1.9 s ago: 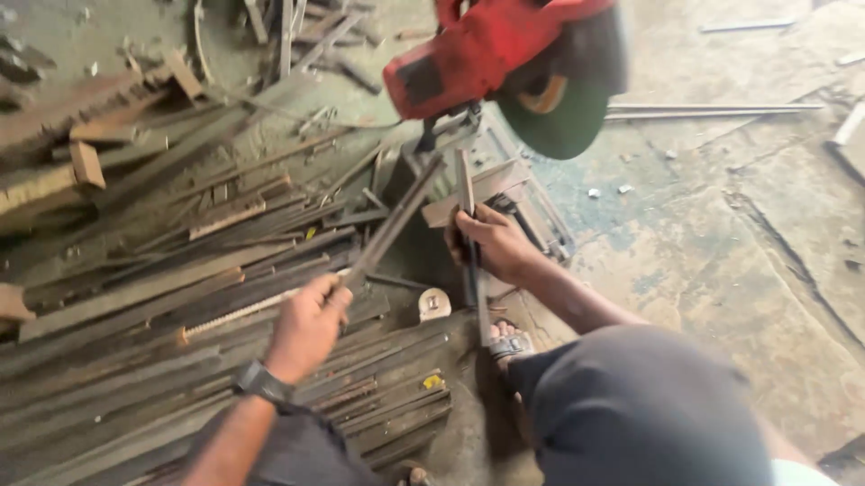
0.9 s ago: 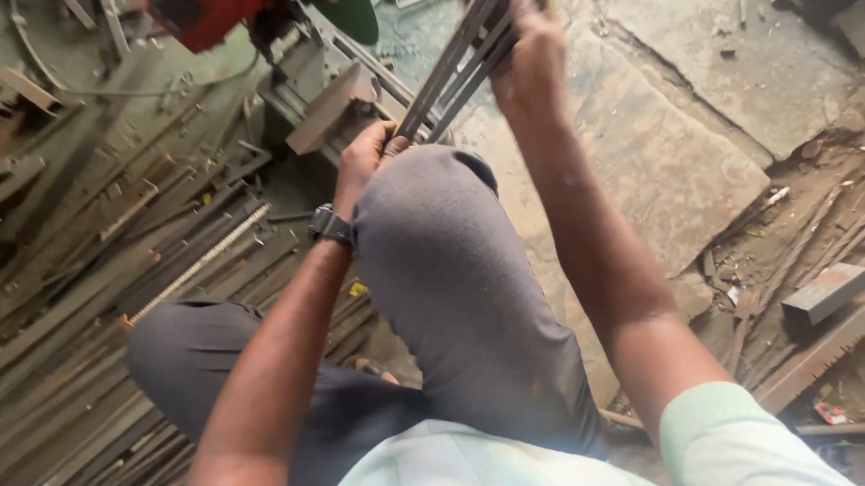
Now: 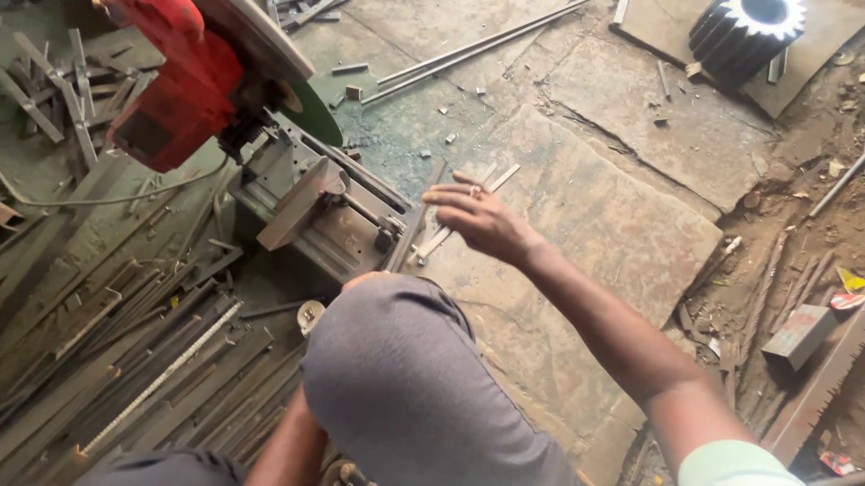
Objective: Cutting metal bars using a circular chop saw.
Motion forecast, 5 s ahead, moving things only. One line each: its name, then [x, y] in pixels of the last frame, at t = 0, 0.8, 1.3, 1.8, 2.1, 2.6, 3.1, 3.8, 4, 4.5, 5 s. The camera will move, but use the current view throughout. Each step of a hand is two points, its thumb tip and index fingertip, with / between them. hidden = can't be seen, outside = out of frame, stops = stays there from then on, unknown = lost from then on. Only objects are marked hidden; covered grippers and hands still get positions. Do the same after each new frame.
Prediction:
bunch of short metal bars: [430, 229] [433, 215] [433, 209] [421, 230] [442, 241] [506, 221] [579, 237] [579, 232] [583, 237] [441, 259] [402, 262]
left hand: [387, 272]/[394, 279] [393, 259]/[405, 279] [411, 269]/[423, 276] [414, 272]/[426, 284] [437, 281]/[443, 290] [460, 292]/[446, 280] [438, 315]/[441, 318] [438, 311]/[436, 309] [447, 308]/[441, 299] [427, 257]/[436, 247] [377, 254]/[391, 247]
right hand: [445, 208]/[441, 215] [435, 235]/[396, 235] [430, 249]/[387, 257] [439, 248]/[410, 206] [447, 220]/[431, 230] [496, 240]/[518, 236] [565, 254]/[564, 246] [567, 251]/[568, 242] [570, 254]/[569, 245] [449, 286]/[460, 277] [412, 270]/[415, 271]

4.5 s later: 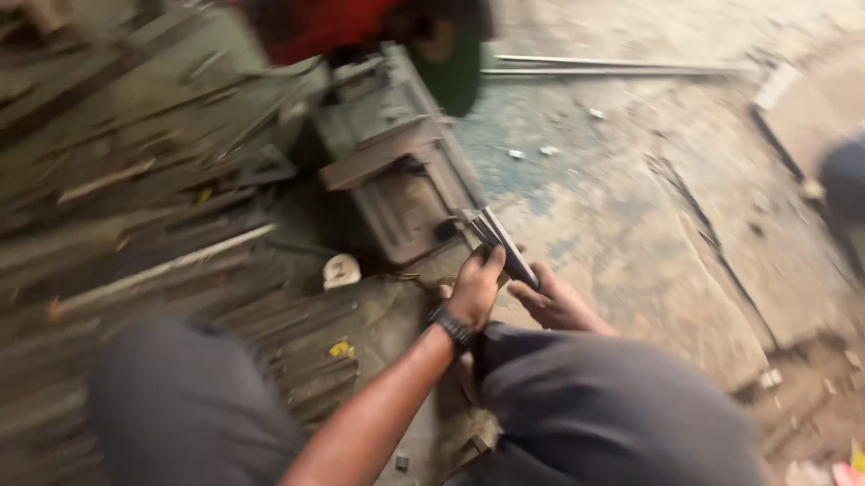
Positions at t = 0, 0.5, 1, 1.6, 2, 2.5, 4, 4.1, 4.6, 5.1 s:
bunch of short metal bars: [514, 257] [476, 245] [470, 240] [475, 239] [470, 233] [483, 241] [478, 246] [477, 247] [479, 248] [467, 247]
left hand: [502, 248]/[512, 241] [455, 226]/[470, 224] [459, 228]/[471, 223] [476, 233]/[477, 224] [478, 231]/[471, 216] [463, 226]/[438, 197] [466, 238]/[453, 209] [467, 238]/[453, 210] [467, 236]/[450, 204] [453, 233]/[440, 213]
right hand: [513, 287]/[524, 282] [486, 257]/[485, 258] [479, 265]/[487, 260] [479, 280]/[497, 268] [478, 263]/[479, 246] [494, 263]/[504, 262] [482, 283]/[491, 226] [483, 284]/[491, 229] [489, 280]/[498, 263] [481, 279]/[493, 264]

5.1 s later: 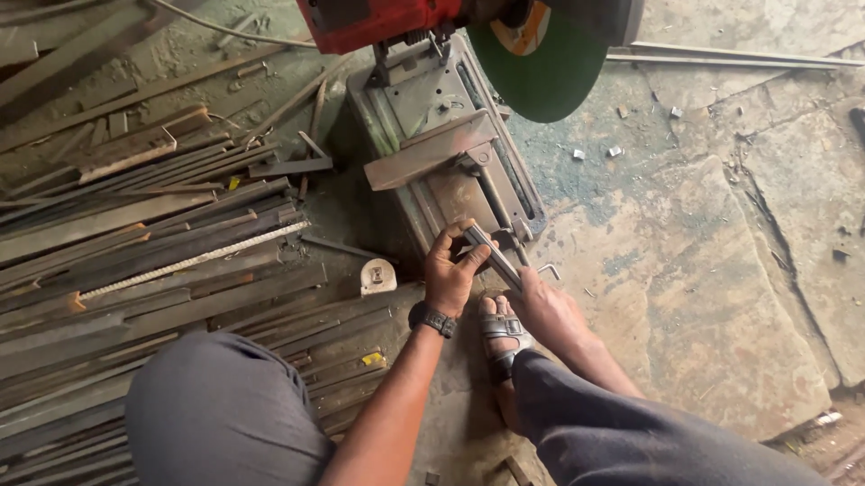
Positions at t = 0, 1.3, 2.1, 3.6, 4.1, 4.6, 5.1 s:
bunch of short metal bars: [500, 263] [466, 256] [446, 213] [461, 217] [452, 219] [446, 211] [446, 216]
left hand: [487, 249]/[474, 224] [421, 234]/[404, 217] [399, 210]/[374, 195] [402, 203]/[380, 188] [401, 213]/[378, 202] [401, 219]/[386, 212] [407, 221]/[394, 213]
right hand: [511, 298]/[526, 283] [517, 291]/[517, 271] [505, 233]/[504, 210] [516, 241]/[510, 220] [505, 239]/[501, 218] [502, 215]/[495, 196] [493, 214]/[492, 203]

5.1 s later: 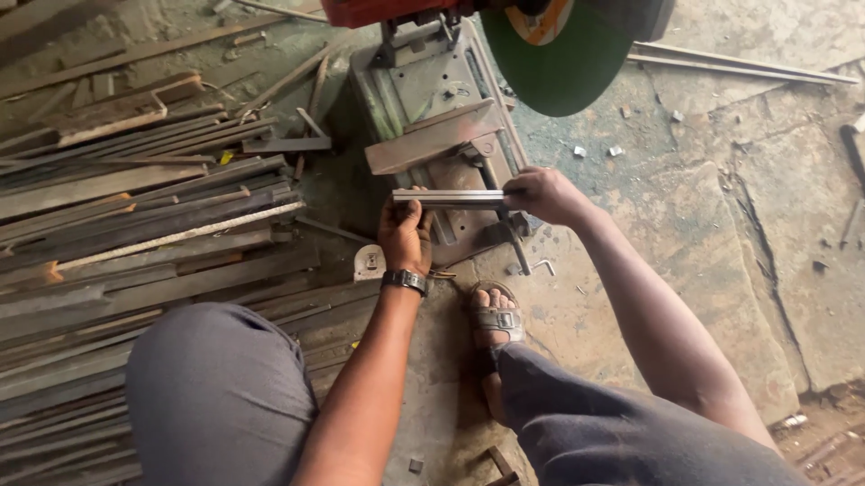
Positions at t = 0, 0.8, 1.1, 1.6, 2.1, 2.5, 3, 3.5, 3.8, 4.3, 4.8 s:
left hand: [415, 202]/[402, 192] [412, 207]/[402, 200] [406, 201]/[402, 202] [405, 205]/[400, 203] [406, 203]/[405, 196] [402, 204]/[409, 187] [391, 211]/[400, 202] [374, 211]/[396, 187] [379, 207]/[397, 190] [379, 203]/[403, 194] [385, 202]/[402, 200]
right hand: [505, 201]/[505, 191] [507, 192]/[504, 187] [505, 195]/[505, 188] [506, 198]/[503, 192] [513, 198]/[509, 192] [515, 208]/[513, 198] [522, 199]/[520, 189] [509, 209]/[506, 197] [503, 213]/[500, 204] [498, 218]/[499, 209] [526, 217]/[521, 198]

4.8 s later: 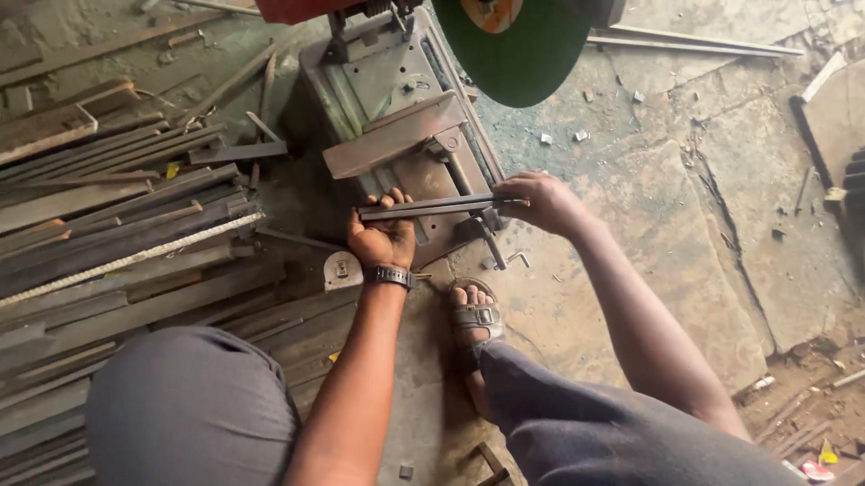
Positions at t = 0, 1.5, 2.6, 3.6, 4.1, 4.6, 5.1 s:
bunch of short metal bars: [438, 207] [422, 212] [428, 215] [435, 214] [436, 212] [434, 189] [433, 184]
left hand: [354, 205]/[372, 201] [342, 211]/[367, 209] [355, 208]/[370, 206] [359, 212]/[370, 211] [363, 209]/[375, 206] [354, 180]/[371, 175] [346, 175]/[365, 170]

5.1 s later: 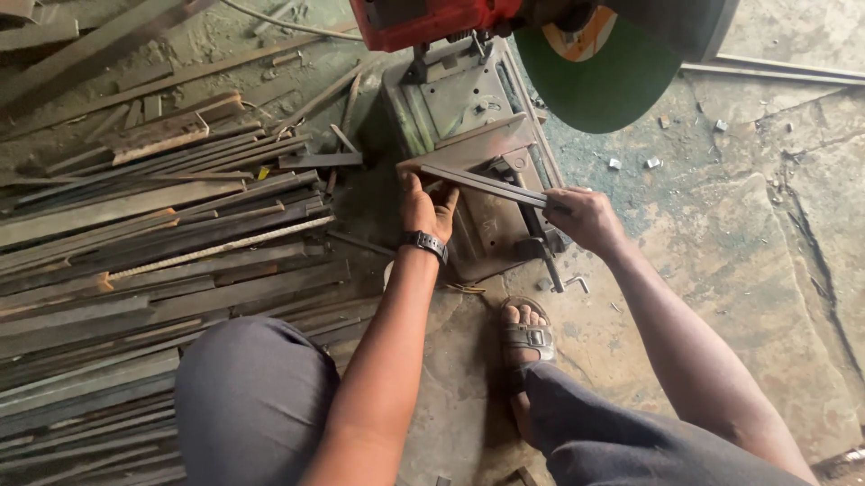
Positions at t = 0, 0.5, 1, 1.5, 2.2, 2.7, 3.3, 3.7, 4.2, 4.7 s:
bunch of short metal bars: [489, 186] [481, 173] [480, 179] [481, 185] [520, 197] [614, 352] [602, 349] [599, 339] [602, 345] [603, 347]
left hand: [408, 172]/[426, 169] [414, 153]/[413, 140] [419, 167]/[431, 149] [416, 168]/[423, 164] [460, 188]/[463, 184] [550, 330]/[555, 328] [551, 320]/[554, 319] [545, 320]/[552, 303] [558, 328]/[563, 308] [556, 327]/[563, 312]
right hand: [546, 213]/[544, 197] [546, 207]/[542, 188] [540, 208]/[539, 191] [541, 211]/[538, 193] [587, 224]/[583, 207] [667, 380]/[665, 361] [651, 385]/[653, 369] stops

